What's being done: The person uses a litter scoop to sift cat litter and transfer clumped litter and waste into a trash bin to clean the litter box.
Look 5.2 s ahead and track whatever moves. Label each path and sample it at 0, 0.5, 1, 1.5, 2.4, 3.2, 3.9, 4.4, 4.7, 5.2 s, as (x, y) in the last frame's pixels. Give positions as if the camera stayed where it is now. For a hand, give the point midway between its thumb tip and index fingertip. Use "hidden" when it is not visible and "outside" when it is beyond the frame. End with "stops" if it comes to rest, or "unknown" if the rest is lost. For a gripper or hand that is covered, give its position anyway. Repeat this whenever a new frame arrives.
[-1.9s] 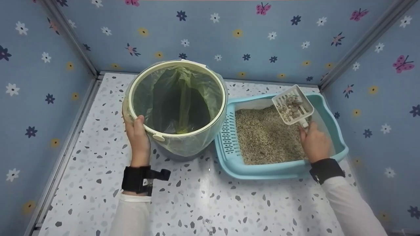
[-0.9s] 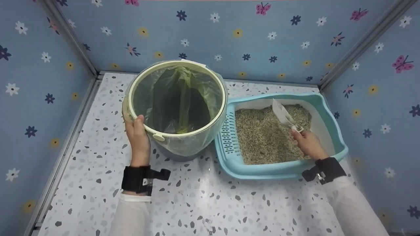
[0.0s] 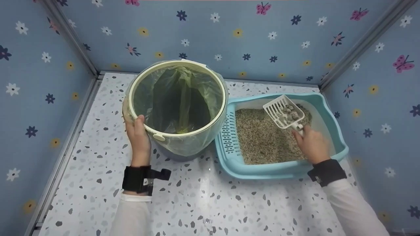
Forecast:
white slotted litter scoop: (286, 113) (274, 103) (248, 80) (215, 81) (213, 83) (271, 99) (278, 135) (270, 129) (265, 127) (260, 123)
right hand: (292, 130) (285, 121) (266, 97) (236, 88) (241, 87) (282, 116) (285, 144) (277, 135) (269, 131) (262, 128)

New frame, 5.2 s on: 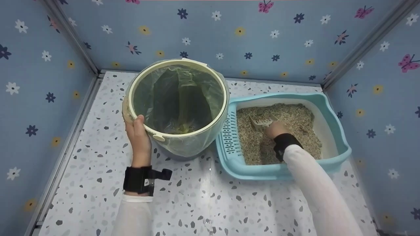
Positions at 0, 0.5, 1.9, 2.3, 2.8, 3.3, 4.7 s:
white slotted litter scoop: (261, 123) (262, 121) (274, 112) (279, 106) (281, 105) (278, 106) (274, 113)
right hand: (263, 128) (262, 128) (272, 129) (275, 127) (279, 127) stops

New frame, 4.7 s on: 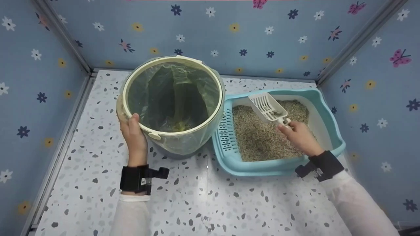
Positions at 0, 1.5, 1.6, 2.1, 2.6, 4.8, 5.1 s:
white slotted litter scoop: (270, 109) (202, 82) (204, 82) (229, 76) (275, 87) hidden (300, 130)
right hand: (274, 125) (228, 82) (231, 82) (253, 91) (287, 108) unknown

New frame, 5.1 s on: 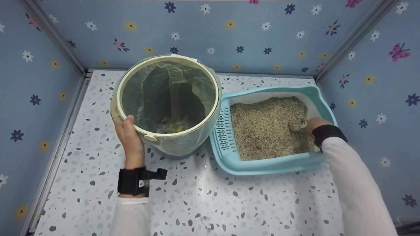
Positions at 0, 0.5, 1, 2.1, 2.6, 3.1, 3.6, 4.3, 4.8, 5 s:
white slotted litter scoop: (299, 128) (295, 121) hidden (298, 105) (297, 101) (304, 93) (299, 93) (289, 99) (286, 101) (288, 103)
right hand: (304, 130) (295, 118) unknown

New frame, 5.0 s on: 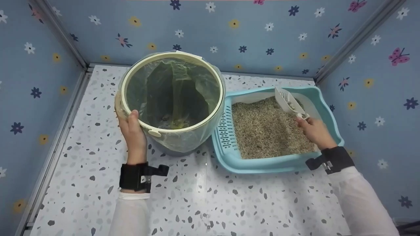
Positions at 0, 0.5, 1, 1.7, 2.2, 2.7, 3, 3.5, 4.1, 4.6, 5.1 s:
white slotted litter scoop: (290, 104) (290, 95) (255, 71) (205, 81) (199, 84) (227, 69) (258, 64) (274, 84) (262, 122) stops
right hand: (293, 119) (295, 110) (269, 91) (230, 88) (229, 82) (254, 82) (273, 84) (284, 99) (274, 122) stops

